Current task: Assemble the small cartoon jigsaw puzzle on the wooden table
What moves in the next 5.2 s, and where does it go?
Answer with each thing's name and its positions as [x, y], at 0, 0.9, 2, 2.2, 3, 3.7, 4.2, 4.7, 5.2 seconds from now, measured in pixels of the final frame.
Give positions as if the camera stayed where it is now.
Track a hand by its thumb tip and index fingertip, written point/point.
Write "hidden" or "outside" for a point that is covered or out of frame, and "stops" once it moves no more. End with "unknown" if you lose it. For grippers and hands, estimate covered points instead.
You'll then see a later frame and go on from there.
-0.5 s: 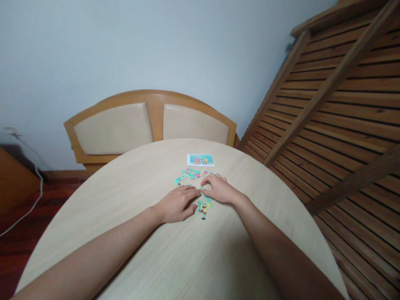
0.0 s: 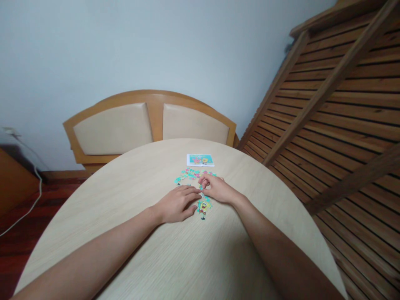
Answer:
left hand: [196, 207]/[203, 200] [197, 212]/[206, 211] [203, 227]/[210, 221] [203, 225]/[211, 220] [201, 218]/[208, 217] [200, 218]/[205, 220] [201, 218]/[205, 220] [201, 218]/[205, 220] [199, 212]/[202, 215]
right hand: [205, 191]/[199, 184] [211, 208]/[206, 208] [212, 200]/[205, 194] [212, 198]/[206, 194] [211, 199]/[210, 194] [219, 194]/[215, 194] [229, 184]/[226, 184] [214, 193]/[213, 187] [212, 197]/[208, 197]

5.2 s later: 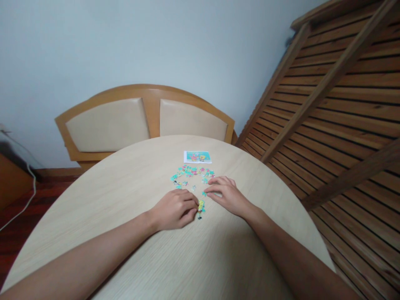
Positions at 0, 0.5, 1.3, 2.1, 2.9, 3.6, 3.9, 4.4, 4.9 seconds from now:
turquoise puzzle piece: hidden hidden hidden [216, 195] [214, 199] [213, 200] [210, 201] stops
left hand: [195, 210]/[198, 213] [196, 210]/[201, 210] [196, 212]/[203, 209] [198, 217]/[206, 208] [199, 219]/[208, 212] [199, 219]/[210, 212] [199, 219]/[210, 212] [199, 220]/[209, 212] [198, 215]/[208, 210]
right hand: [208, 195]/[205, 194] [209, 199]/[208, 196] [207, 206]/[207, 203] [217, 200]/[219, 194] [214, 202]/[215, 198] [213, 202]/[214, 198] [210, 198]/[210, 200] [209, 199]/[208, 201] [208, 203]/[208, 201]

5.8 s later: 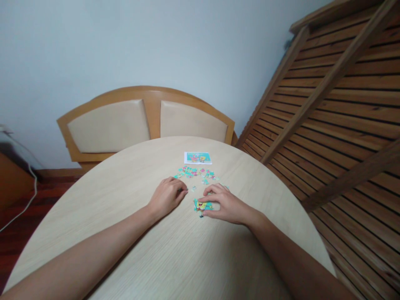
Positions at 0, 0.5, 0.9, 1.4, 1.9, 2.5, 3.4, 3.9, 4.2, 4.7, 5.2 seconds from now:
puzzle piece with black shoe: hidden hidden hidden hidden hidden [175, 184] [187, 208] hidden hidden hidden hidden
left hand: [186, 192]/[186, 192] [181, 192]/[187, 188] [185, 197]/[190, 191] [188, 202]/[198, 198] [183, 190]/[186, 185] [173, 187]/[176, 183] [180, 210]/[185, 217] [190, 222]/[205, 216] [192, 221]/[206, 215] [195, 224]/[208, 215] [199, 231]/[209, 214]
right hand: [203, 216]/[198, 204] [207, 213]/[200, 204] [207, 213]/[201, 204] [207, 213]/[201, 203] [207, 212]/[202, 204] [206, 211]/[201, 204] [208, 213]/[202, 204] [207, 215]/[203, 205] [208, 213]/[204, 204] [207, 214]/[204, 203] [221, 191]/[217, 182]

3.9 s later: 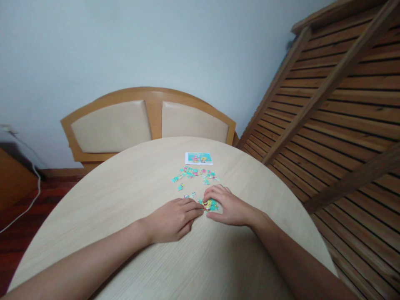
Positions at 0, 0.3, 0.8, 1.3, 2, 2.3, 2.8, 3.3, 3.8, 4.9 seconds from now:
assembled yellow cartoon puzzle section: [210, 205] [211, 205] [211, 205] [210, 205] [212, 210] [212, 210] [212, 212] stops
left hand: [192, 222]/[207, 216] [194, 221]/[208, 215] [196, 224]/[210, 215] [201, 231]/[210, 214] [202, 234]/[213, 220] [202, 234]/[213, 220] [202, 235]/[213, 221] [202, 235]/[213, 223] [203, 235]/[213, 223] [183, 194]/[187, 191]
right hand: [209, 215]/[205, 205] [209, 213]/[205, 204] [208, 214]/[206, 203] [222, 191]/[219, 182] [212, 192]/[210, 180] [208, 192]/[207, 180] [213, 187]/[209, 186] [219, 186]/[213, 185] [229, 181]/[225, 179] [212, 198]/[208, 196]

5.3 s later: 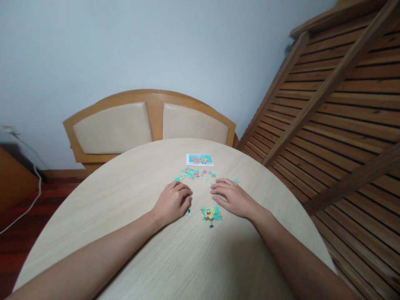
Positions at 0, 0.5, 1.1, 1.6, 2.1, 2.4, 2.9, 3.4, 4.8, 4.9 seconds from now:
left hand: [191, 198]/[193, 197] [194, 202]/[196, 201] [196, 206]/[206, 201] [196, 208]/[207, 202] [196, 207]/[204, 202] [189, 196]/[192, 197] [189, 216]/[190, 212] [190, 215]/[195, 218] [204, 216]/[205, 218] [206, 217]/[205, 219]
right hand: [213, 197]/[209, 196] [212, 192]/[208, 188] [210, 196]/[204, 193] [210, 201]/[203, 199] [207, 202]/[204, 192] [210, 197]/[206, 189] [205, 216]/[200, 197] [206, 220]/[200, 199] [209, 217]/[204, 202] [208, 217]/[204, 202]

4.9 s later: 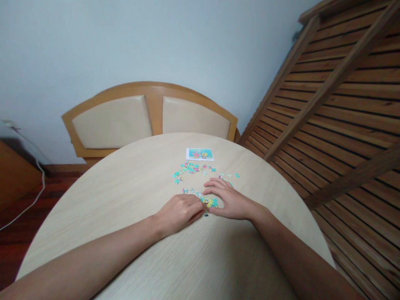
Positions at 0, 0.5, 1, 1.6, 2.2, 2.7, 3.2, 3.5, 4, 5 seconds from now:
pink and blue puzzle piece: [185, 191] [185, 191] [185, 191] hidden hidden hidden hidden hidden [189, 195] [196, 202]
left hand: [205, 211]/[205, 213] [202, 218]/[204, 219] [202, 217]/[202, 219] [195, 199]/[196, 197] [190, 196]/[193, 189] [186, 194]/[189, 186] [188, 192]/[190, 189] [188, 190]/[192, 188] [184, 194]/[194, 196] [197, 204]/[200, 199]
right hand: [208, 211]/[203, 197] [208, 211]/[203, 197] [209, 211]/[203, 197] [208, 212]/[203, 197] [214, 210]/[210, 197] [208, 210]/[201, 194] [205, 219]/[196, 198] [204, 219]/[195, 195] [207, 214]/[199, 196] [206, 219]/[202, 200]

